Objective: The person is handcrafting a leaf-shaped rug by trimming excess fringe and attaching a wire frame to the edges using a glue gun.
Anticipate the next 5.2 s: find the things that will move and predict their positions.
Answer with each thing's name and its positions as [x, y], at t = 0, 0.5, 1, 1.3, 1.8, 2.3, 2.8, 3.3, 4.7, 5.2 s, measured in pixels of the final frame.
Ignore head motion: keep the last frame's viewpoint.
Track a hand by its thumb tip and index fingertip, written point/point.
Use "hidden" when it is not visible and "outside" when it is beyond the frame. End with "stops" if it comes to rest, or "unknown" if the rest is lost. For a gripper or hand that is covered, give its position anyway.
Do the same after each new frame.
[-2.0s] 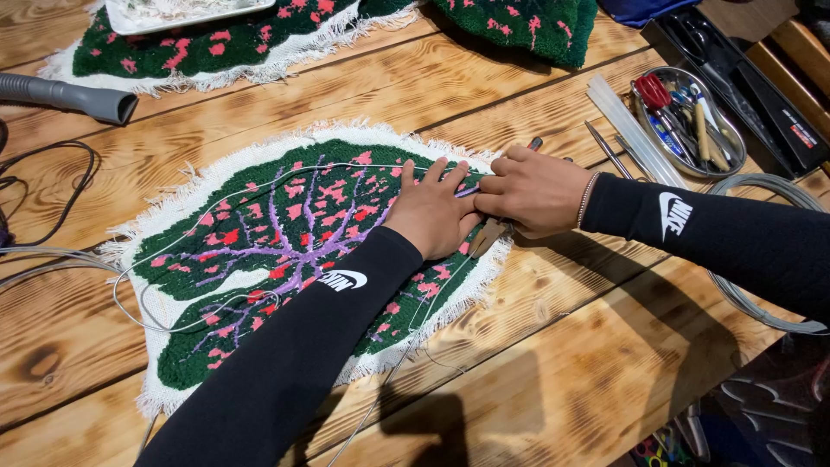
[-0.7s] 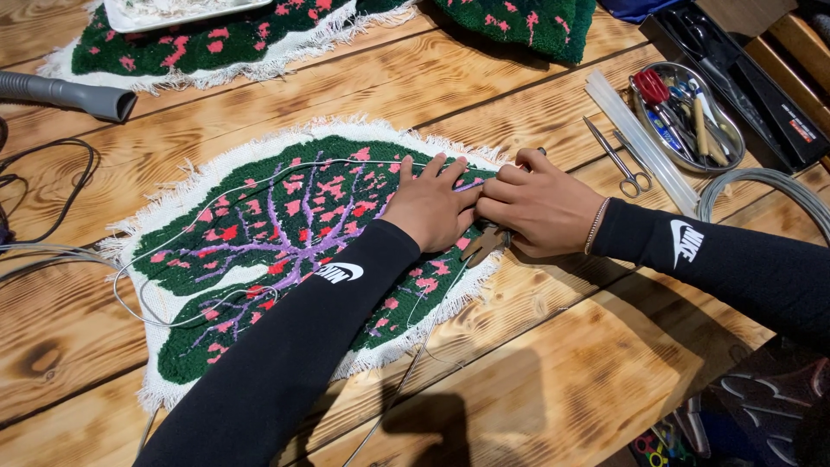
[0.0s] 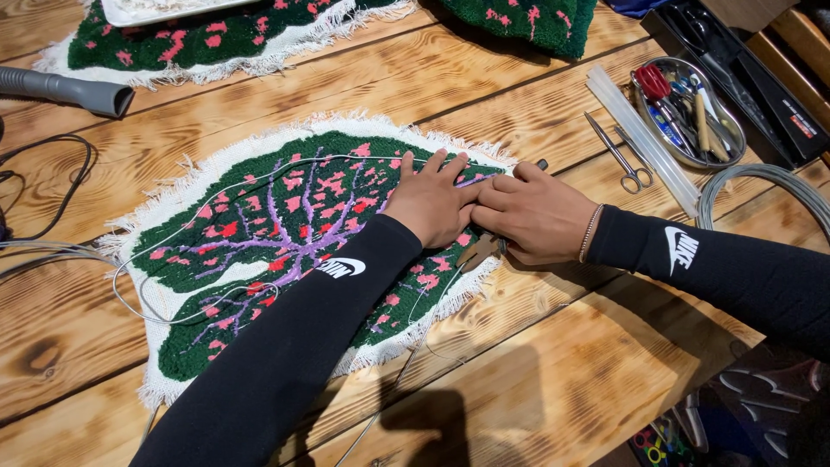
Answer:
red and black handled pliers: [488, 245] [487, 253] [483, 262] [478, 265] [477, 264] [493, 272] [486, 272] [489, 264] [440, 312] [432, 305]
long silver wire bent into a leaf outline: [341, 156] [341, 156] [341, 157] [341, 157] [341, 156] [342, 157] [343, 155] [339, 155] [312, 141] [310, 135]
left hand: [477, 207]/[490, 179] [477, 217]/[491, 179] [476, 215]/[495, 178] [475, 216]/[496, 179] [480, 213]/[497, 180] [485, 214]/[497, 178] [485, 213]/[496, 177] [482, 211]/[496, 177] [459, 164]/[455, 123] [462, 163]/[456, 117]
right hand: [507, 240]/[487, 221] [503, 247]/[489, 227] [505, 253]/[484, 233] [501, 257]/[483, 238] [495, 262]/[484, 239] [506, 273]/[502, 246] [498, 276]/[498, 247] [501, 269]/[476, 247] [450, 303]/[422, 281] [438, 307]/[420, 274]

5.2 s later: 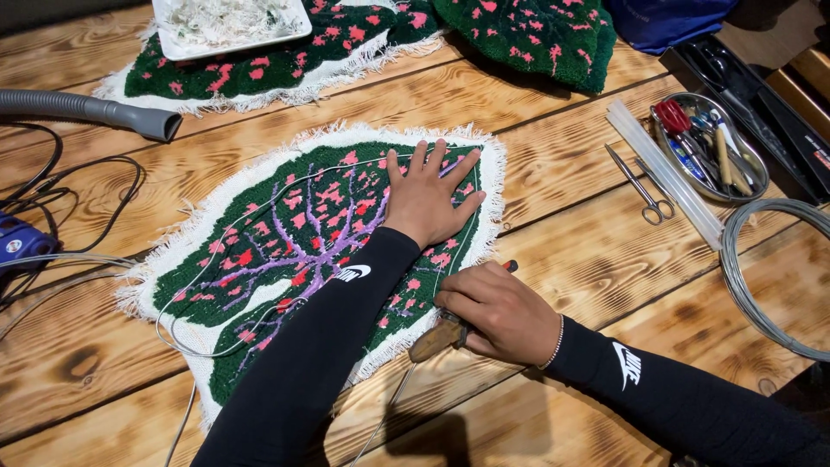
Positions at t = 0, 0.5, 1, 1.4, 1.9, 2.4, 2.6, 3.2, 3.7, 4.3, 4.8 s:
red and black handled pliers: [449, 331] [456, 315] [482, 265] [485, 288] [488, 284] [480, 270] [479, 265] stops
long silver wire bent into a leaf outline: [340, 166] [337, 165] [333, 167] [334, 170] [331, 168] [327, 179] [331, 185] [330, 183] stops
left hand: [481, 194]/[476, 151] [487, 206]/[474, 154] [475, 195]/[472, 154] [472, 194]/[470, 149] [442, 294]/[425, 286] [400, 396]/[403, 379] [411, 389]/[419, 365] [407, 368]/[417, 328] [423, 355]/[438, 295] [407, 349]/[440, 294] [401, 350]/[427, 306]
right hand: [455, 333]/[438, 300] [451, 327]/[446, 289] [493, 271]/[462, 243] [487, 289]/[451, 257] [496, 283]/[454, 257] [471, 276]/[462, 259] [467, 275]/[466, 250] [463, 279]/[463, 254] [458, 275]/[460, 252] stops

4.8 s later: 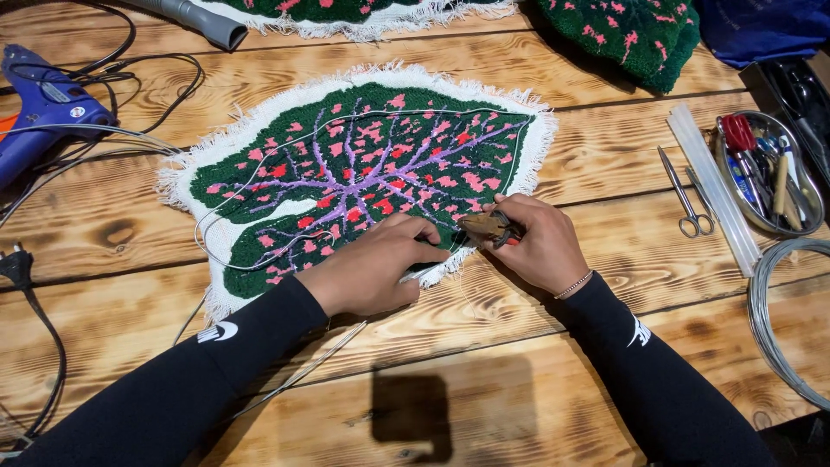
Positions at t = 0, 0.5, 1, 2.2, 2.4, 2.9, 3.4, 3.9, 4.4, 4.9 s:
red and black handled pliers: [499, 228] [500, 227] [499, 229] [498, 230] [499, 231] [500, 229] [523, 222] [533, 223] [536, 221] [518, 214]
long silver wire bent into a leaf outline: [376, 113] [377, 112] [381, 114] [374, 116] [374, 120] [371, 118] [394, 119] stops
left hand: [412, 288]/[445, 256] [401, 285]/[413, 276] [392, 279]/[425, 268] [367, 287]/[402, 269] [368, 290]/[401, 275] [359, 314]/[376, 264] [393, 303]/[411, 272] [402, 296]/[422, 278] [407, 301]/[431, 272] [396, 299]/[422, 279]
right hand: [479, 239]/[486, 212] [474, 239]/[487, 216] [472, 241]/[484, 216] [470, 245]/[485, 216] [469, 245]/[486, 216] [480, 239]/[486, 217] [504, 232]/[510, 206] [509, 234]/[518, 205] [517, 231]/[518, 206] [480, 236]/[515, 206]

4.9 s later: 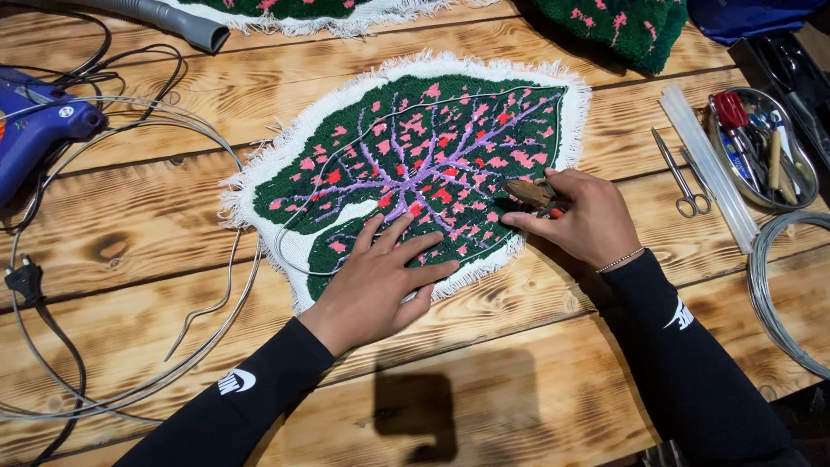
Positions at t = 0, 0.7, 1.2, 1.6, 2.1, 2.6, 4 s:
red and black handled pliers: [542, 198] [543, 200] [519, 199] [513, 197] [513, 199] [512, 206] [499, 328]
long silver wire bent into a leaf outline: [421, 105] [424, 106] [419, 111] [403, 117] stops
left hand: [429, 290]/[453, 268] [429, 293]/[455, 269] [430, 294]/[457, 272] [391, 335]/[388, 299] [385, 333]/[413, 296] [392, 338]/[423, 292] [394, 347]/[427, 299]
right hand: [506, 222]/[537, 191] [498, 240]/[539, 198] [483, 261]/[542, 214] [482, 261]/[540, 212] [484, 263]/[543, 216] [478, 264]/[538, 224] [471, 303]/[484, 269]

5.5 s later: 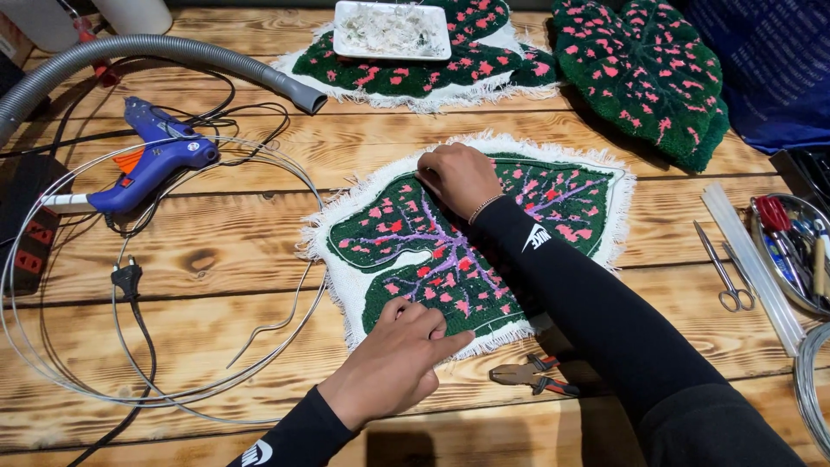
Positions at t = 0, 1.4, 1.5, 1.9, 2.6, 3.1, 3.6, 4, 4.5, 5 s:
long silver wire bent into a leaf outline: [402, 176] [454, 153] [472, 153] [467, 154] [470, 163] [466, 161] [466, 148] [475, 146] [482, 123] [481, 134]
left hand: [425, 375]/[468, 339] [424, 370]/[469, 334] [423, 368]/[470, 332] [427, 365]/[472, 331] [462, 381]/[480, 333] [342, 238]/[341, 230] [334, 214]/[341, 212] [338, 215]/[344, 219] [325, 193]/[341, 197] [324, 197]/[339, 202]
right hand: [421, 172]/[427, 170] [481, 179]/[469, 146] [526, 176]/[518, 145] [587, 201]/[609, 157] [572, 204]/[594, 164] [570, 204]/[600, 163] [570, 204]/[602, 163] [609, 172]/[620, 162] [657, 144]/[639, 148] [648, 158]/[620, 154]

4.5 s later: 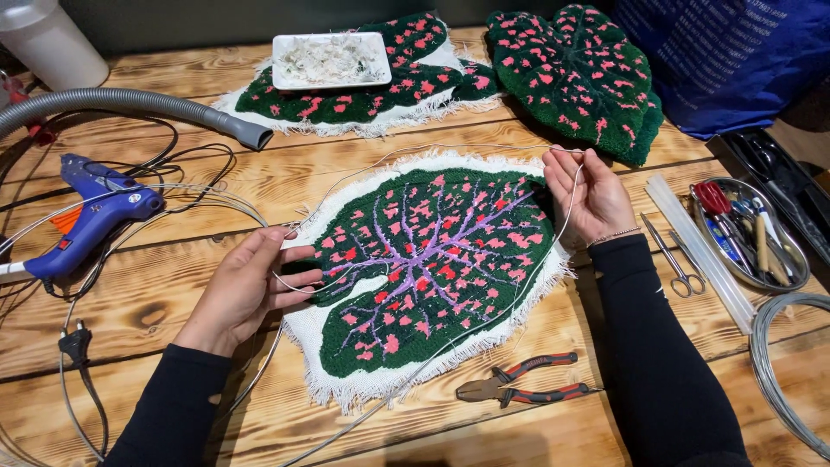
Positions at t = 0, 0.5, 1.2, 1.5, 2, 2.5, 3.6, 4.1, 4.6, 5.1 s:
long silver wire bent into a leaf outline: [424, 148] [426, 157] [422, 178] [424, 180] [421, 176] [422, 176] [427, 178] [421, 179] [418, 179] [414, 181]
left hand: [274, 233]/[292, 235] [275, 237]/[293, 239] [304, 248]/[312, 250] [305, 263]/[303, 254] [302, 252]/[301, 245] [299, 258]/[293, 250] [330, 269]/[320, 223] [380, 315]/[332, 234] [389, 336]/[345, 235] [393, 340]/[343, 240]
right hand: [594, 150]/[577, 155] [589, 164]/[563, 162] [558, 175]/[556, 179] [560, 176]/[559, 177] [562, 180]/[557, 175] [577, 178]/[572, 174] [556, 214]/[554, 177] [546, 256]/[544, 181] [544, 258]/[539, 179] [542, 261]/[534, 182]

